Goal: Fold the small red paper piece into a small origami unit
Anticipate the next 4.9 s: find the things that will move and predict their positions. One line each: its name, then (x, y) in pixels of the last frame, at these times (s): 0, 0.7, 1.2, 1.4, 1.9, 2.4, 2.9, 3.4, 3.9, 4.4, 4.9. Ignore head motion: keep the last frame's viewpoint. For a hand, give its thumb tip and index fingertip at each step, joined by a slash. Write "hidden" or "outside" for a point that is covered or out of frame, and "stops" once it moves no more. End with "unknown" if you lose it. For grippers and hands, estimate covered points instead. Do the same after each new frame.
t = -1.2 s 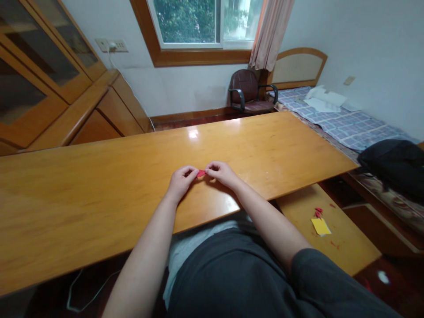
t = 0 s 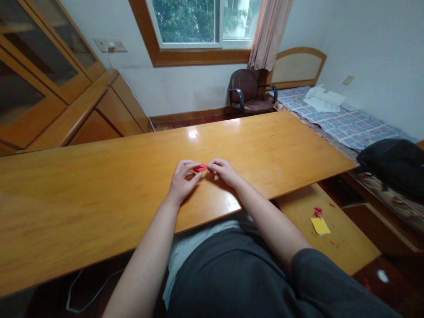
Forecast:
left hand: (201, 175)/(201, 167) (199, 172)/(201, 171) (201, 172)/(201, 171) (201, 172)/(201, 172) (200, 172)/(200, 174) (197, 169)/(196, 170) (198, 168)/(197, 170) (199, 170)/(199, 172) (201, 170)/(200, 172) (197, 167)/(195, 170) (201, 171)/(200, 167)

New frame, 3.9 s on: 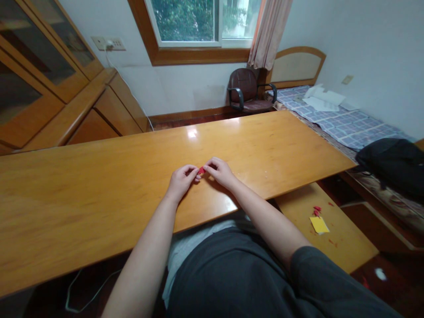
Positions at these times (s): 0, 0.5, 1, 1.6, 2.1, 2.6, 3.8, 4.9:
small red folded paper: (201, 171) (206, 164) (203, 166) (200, 167) (199, 167) (200, 166) (197, 166) (193, 165)
left hand: (200, 170)/(199, 172) (196, 167)/(194, 170) (200, 170)/(199, 167) (197, 168)/(196, 171) (192, 166)/(191, 170) (194, 166)/(194, 164) (191, 166)/(191, 169) (192, 166)/(194, 170)

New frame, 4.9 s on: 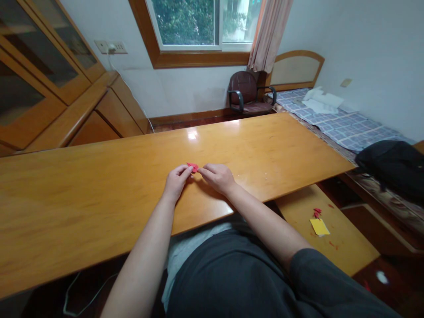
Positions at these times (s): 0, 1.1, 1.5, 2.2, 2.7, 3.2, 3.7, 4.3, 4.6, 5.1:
small red folded paper: (193, 167) (200, 171) stops

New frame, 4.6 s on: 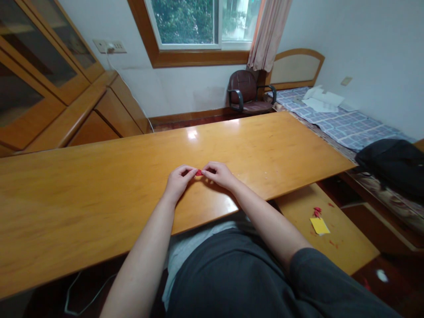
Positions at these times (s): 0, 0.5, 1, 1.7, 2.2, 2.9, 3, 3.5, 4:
left hand: (196, 171)/(197, 172) (197, 171)/(196, 172) (198, 172)/(198, 174) (195, 170)/(196, 171) (194, 168)/(195, 170) (189, 166)/(192, 171) (189, 166)/(191, 170) (194, 169)/(193, 170) (197, 172)/(196, 174)

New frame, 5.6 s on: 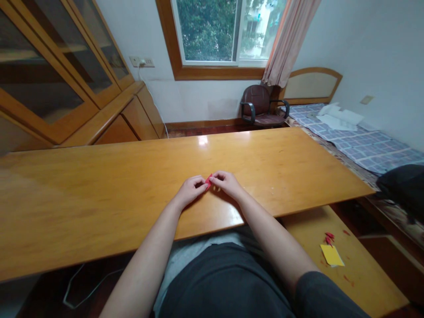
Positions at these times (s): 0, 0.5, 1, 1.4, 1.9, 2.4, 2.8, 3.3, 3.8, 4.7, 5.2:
right hand: (209, 179)/(211, 182) (212, 177)/(213, 180) (212, 177)/(210, 181) (211, 178)/(211, 181) (210, 180)/(208, 178) (208, 182)/(209, 182) (208, 183)/(209, 183) (210, 182)/(211, 183) (209, 182)/(210, 183) (208, 183)/(209, 172) (212, 179)/(213, 173)

